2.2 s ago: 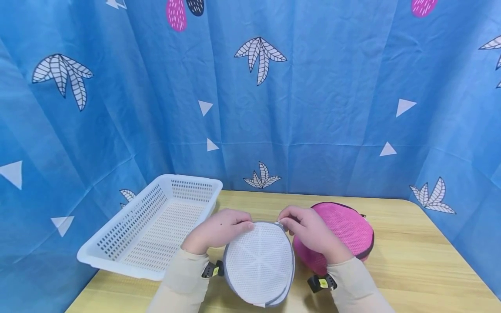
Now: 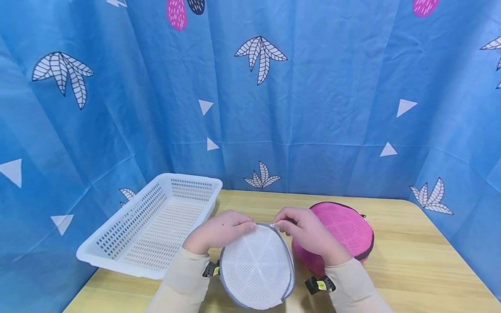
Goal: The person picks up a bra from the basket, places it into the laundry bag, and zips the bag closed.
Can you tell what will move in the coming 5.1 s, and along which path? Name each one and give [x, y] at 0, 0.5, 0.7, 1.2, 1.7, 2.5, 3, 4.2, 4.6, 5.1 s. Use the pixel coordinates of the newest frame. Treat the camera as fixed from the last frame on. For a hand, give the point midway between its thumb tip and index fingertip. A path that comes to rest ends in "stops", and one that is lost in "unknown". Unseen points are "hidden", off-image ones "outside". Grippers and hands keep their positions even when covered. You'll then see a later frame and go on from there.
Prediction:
white mesh laundry bag with gray trim: [257, 265] [257, 257] [266, 261] [265, 265] [263, 267] [259, 255] [277, 268] [275, 271] [275, 275] [272, 278]
left hand: [251, 232] [250, 224] [250, 233] [265, 225] [264, 227] [252, 219] [257, 234] [272, 235] [273, 235] [268, 239]
right hand: [271, 226] [275, 221] [275, 220] [272, 221] [272, 224] [279, 216] [275, 219] [273, 221] [273, 222] [271, 227]

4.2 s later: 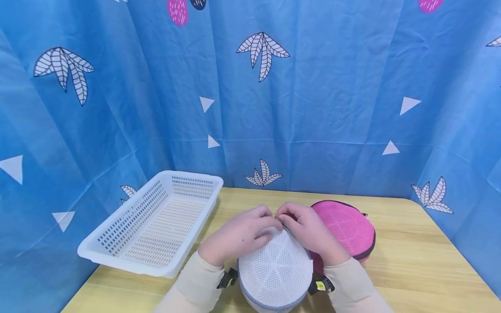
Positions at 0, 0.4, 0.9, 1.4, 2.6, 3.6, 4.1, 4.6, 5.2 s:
white mesh laundry bag with gray trim: [276, 269] [276, 272] [272, 275] [273, 271] [281, 265] [280, 273] [258, 262] [268, 260] [262, 244]
left hand: [273, 232] [274, 233] [268, 237] [269, 228] [259, 230] [267, 235] [249, 221] [244, 229] [242, 209]

